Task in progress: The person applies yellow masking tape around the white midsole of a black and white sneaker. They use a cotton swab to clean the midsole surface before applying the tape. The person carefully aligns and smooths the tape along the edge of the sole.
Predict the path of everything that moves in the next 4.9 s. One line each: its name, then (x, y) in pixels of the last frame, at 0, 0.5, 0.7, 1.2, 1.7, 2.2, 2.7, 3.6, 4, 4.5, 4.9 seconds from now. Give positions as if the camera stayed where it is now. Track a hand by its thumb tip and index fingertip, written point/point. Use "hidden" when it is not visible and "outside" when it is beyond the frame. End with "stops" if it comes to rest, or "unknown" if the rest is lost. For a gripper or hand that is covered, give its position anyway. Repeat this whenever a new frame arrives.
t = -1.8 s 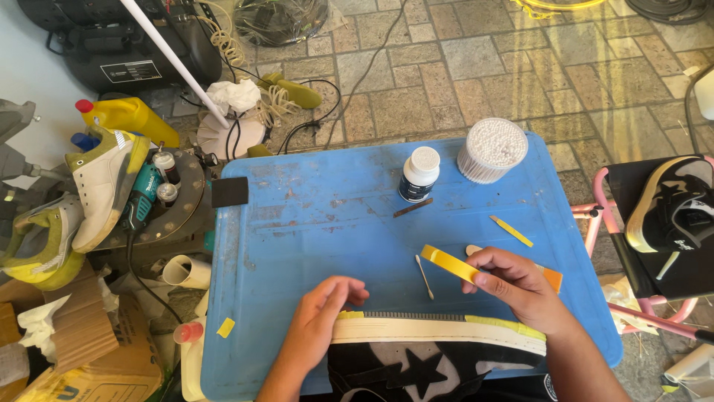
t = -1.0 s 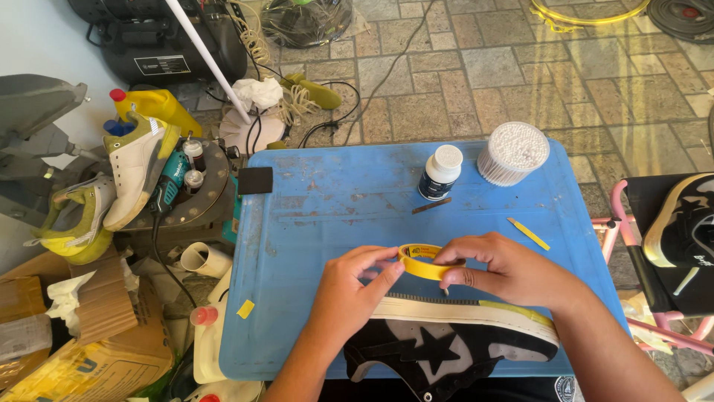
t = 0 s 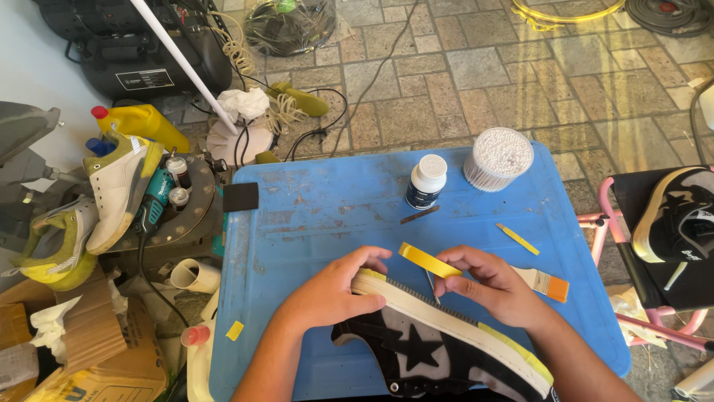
yellow masking tape roll: (431, 261) (425, 253) (425, 256) (435, 278) (437, 281) (440, 287) (451, 291) (443, 280) (427, 274) (425, 284) (423, 284)
black and white star sneaker with taped sole: (435, 346) (433, 342) (433, 342) (437, 342) (435, 344) (433, 345) (434, 343) (433, 329) (433, 322) stops
left hand: (383, 301)/(388, 256) (397, 250)/(395, 245) (397, 249)/(393, 251) (387, 267)/(388, 269) (384, 267)/(387, 271) (386, 273)/(382, 274) (385, 272)/(383, 274) (368, 277)/(375, 280) (357, 278)/(364, 281) (364, 286)/(364, 286) (365, 288)/(360, 288)
right hand: (450, 281)/(433, 268) (437, 283)/(424, 265) (434, 290)/(420, 262) (436, 293)/(435, 286) (454, 297)/(439, 278) (446, 304)/(433, 282) (450, 306)/(440, 283) (462, 327)/(452, 274) (442, 291)/(429, 264) (433, 303)/(417, 271) (429, 305)/(413, 274)

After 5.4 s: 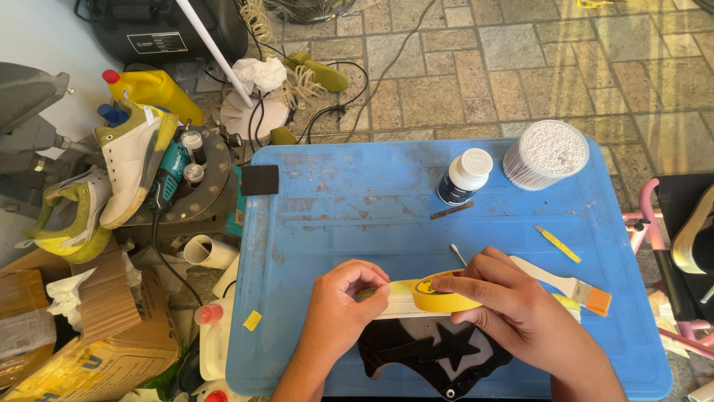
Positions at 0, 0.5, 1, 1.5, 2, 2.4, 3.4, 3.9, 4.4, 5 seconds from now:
left hand: (386, 291)/(382, 290) (387, 290)/(382, 289) (386, 291)/(382, 289) (387, 293)/(381, 288) (387, 293)/(378, 290) (386, 287)/(366, 286) (395, 287)/(370, 282) (399, 286)/(374, 279) (397, 290)/(376, 278) (402, 290)/(393, 272)
right hand: (453, 318)/(435, 283) (454, 317)/(436, 282) (453, 317)/(436, 282) (454, 318)/(436, 283) (456, 319)/(434, 283) (458, 319)/(434, 286) (441, 310)/(432, 265) (451, 302)/(439, 270) (449, 295)/(451, 264) (449, 293)/(451, 265)

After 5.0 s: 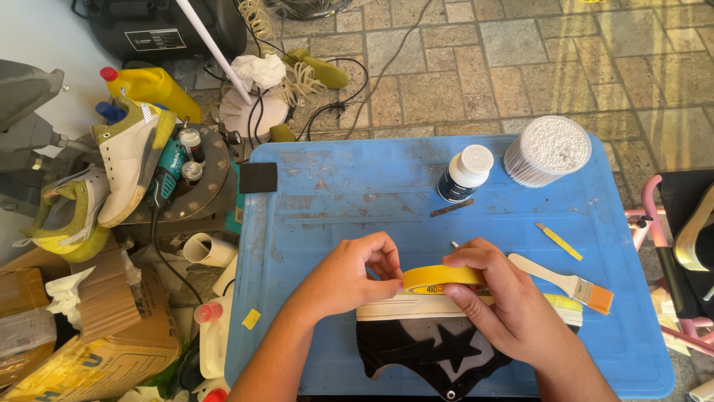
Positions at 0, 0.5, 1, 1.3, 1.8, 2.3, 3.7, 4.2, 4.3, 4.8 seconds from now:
right hand: (450, 293)/(451, 264) (453, 290)/(454, 263) (451, 291)/(453, 262) (453, 292)/(452, 263) (474, 300)/(442, 263) stops

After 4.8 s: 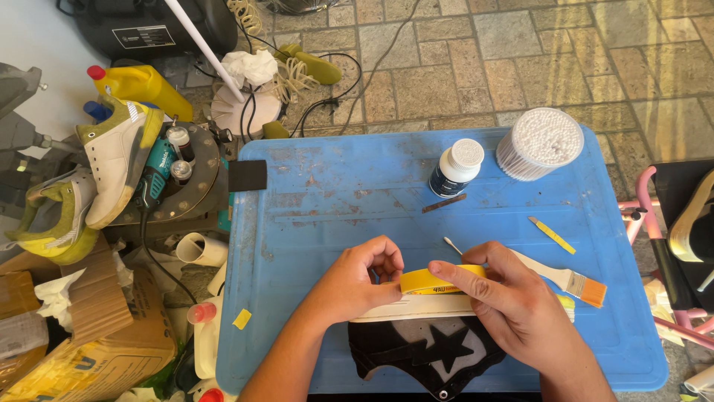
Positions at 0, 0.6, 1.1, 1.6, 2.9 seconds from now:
left hand: (401, 293)/(396, 274) (385, 291)/(383, 270) (402, 294)/(404, 276) stops

